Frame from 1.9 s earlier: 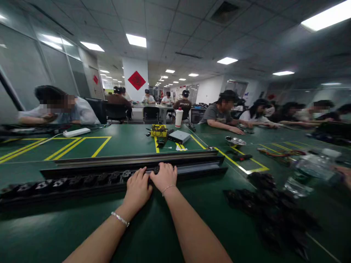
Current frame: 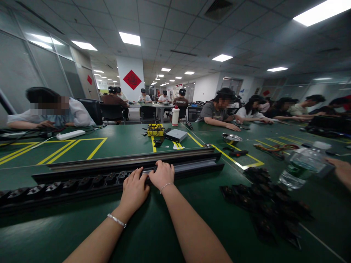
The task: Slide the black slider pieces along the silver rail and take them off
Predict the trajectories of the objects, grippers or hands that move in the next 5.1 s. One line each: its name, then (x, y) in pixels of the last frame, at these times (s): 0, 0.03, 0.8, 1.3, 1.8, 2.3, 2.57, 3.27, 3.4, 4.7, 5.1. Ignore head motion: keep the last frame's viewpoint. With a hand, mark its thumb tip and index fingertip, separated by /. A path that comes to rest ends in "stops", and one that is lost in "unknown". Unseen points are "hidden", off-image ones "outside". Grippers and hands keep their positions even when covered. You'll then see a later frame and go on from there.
black slider piece: (154, 169) (154, 169) (155, 169) (156, 169) (157, 168) (158, 168) (159, 168) (160, 168) (160, 168) (162, 167) (163, 167)
right hand: (154, 171)/(156, 166) (154, 171)/(156, 166) (153, 170)/(155, 167) (154, 170)/(159, 166) (154, 170)/(158, 166) (156, 169)/(159, 166) (156, 169)/(159, 167) (157, 169)/(160, 165) (157, 170)/(160, 166) (160, 169)/(163, 165) (162, 169)/(163, 165)

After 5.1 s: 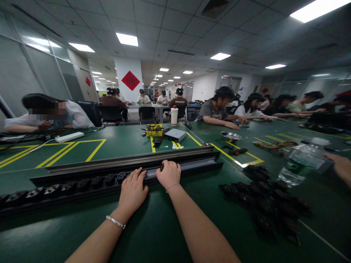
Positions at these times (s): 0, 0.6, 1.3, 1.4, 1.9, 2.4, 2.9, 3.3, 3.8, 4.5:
black slider piece: (162, 167) (163, 167) (164, 167) (164, 167) (165, 166) (167, 166) (168, 167) stops
right hand: (160, 169)/(162, 165) (162, 168)/(162, 165) (162, 169)/(163, 165) (162, 168)/(164, 165) (163, 168)/(164, 165) (166, 168)/(166, 164) (167, 168)/(167, 163) stops

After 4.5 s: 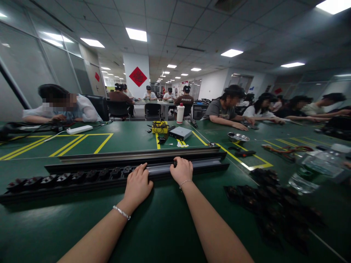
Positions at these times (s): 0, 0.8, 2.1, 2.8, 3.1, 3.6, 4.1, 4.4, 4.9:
black slider piece: (175, 163) (178, 163) (182, 162) (184, 162) (185, 162) (187, 162) (189, 162) stops
right hand: (174, 165)/(174, 161) (176, 164)/(178, 161) (181, 164)/(181, 159) (183, 164)/(183, 159) (183, 164)/(185, 158) (185, 164)/(187, 159) (187, 163)/(188, 159) stops

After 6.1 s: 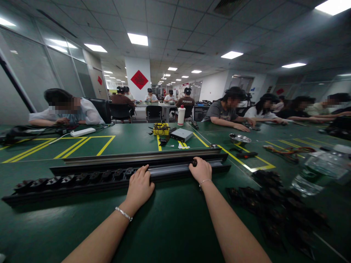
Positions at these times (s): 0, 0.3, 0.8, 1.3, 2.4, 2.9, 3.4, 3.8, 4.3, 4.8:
black slider piece: (194, 163) (196, 162) (197, 163) (199, 162) (202, 162) (204, 161) (207, 161) (208, 161) (211, 161) (212, 161)
right hand: (192, 164)/(193, 160) (194, 164)/(194, 160) (194, 165)/(196, 161) (196, 164)/(197, 160) (200, 164)/(200, 159) (202, 163)/(202, 158) (204, 163)/(206, 158) (206, 163)/(207, 158) (208, 163)/(212, 157) (208, 163)/(217, 158)

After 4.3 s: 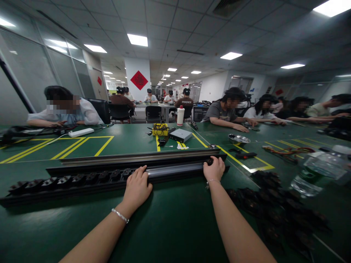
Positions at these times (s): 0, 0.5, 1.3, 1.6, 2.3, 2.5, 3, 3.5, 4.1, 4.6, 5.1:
black slider piece: (210, 161) (211, 161) (212, 162) (213, 162) (216, 162) (216, 162) (219, 162) (219, 161) (221, 162) (224, 163) (227, 162)
right hand: (207, 164)/(211, 158) (207, 164)/(216, 159) (208, 163)/(214, 161) (209, 163)/(214, 161) (212, 163)/(215, 160) (213, 163)/(216, 159) (215, 163)/(219, 159) (215, 163)/(220, 159) (217, 163)/(222, 160) (220, 164)/(225, 161) (223, 163)/(228, 161)

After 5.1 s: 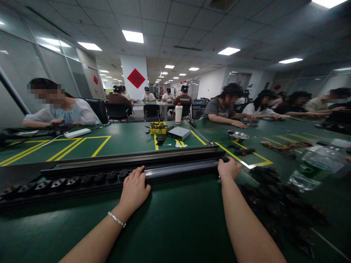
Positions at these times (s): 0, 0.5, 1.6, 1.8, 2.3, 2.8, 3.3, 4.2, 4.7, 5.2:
black slider piece: (225, 159) (227, 160) (241, 163) (248, 168) hidden hidden hidden hidden hidden hidden
left hand: (146, 184)/(147, 180) (146, 184)/(146, 180) (146, 184)/(146, 180) (146, 184)/(146, 180) (146, 184)/(147, 179) (145, 180)/(147, 174) (113, 174)/(116, 171) (117, 172)/(117, 172) stops
right hand: (221, 160)/(227, 158) (223, 160)/(227, 159) (234, 162)/(243, 162) (246, 169)/(252, 165) (234, 168)/(249, 164) (188, 155)/(188, 144) (120, 181)/(134, 169) (123, 176)/(129, 171) (126, 176)/(133, 171) (127, 175)/(132, 172)

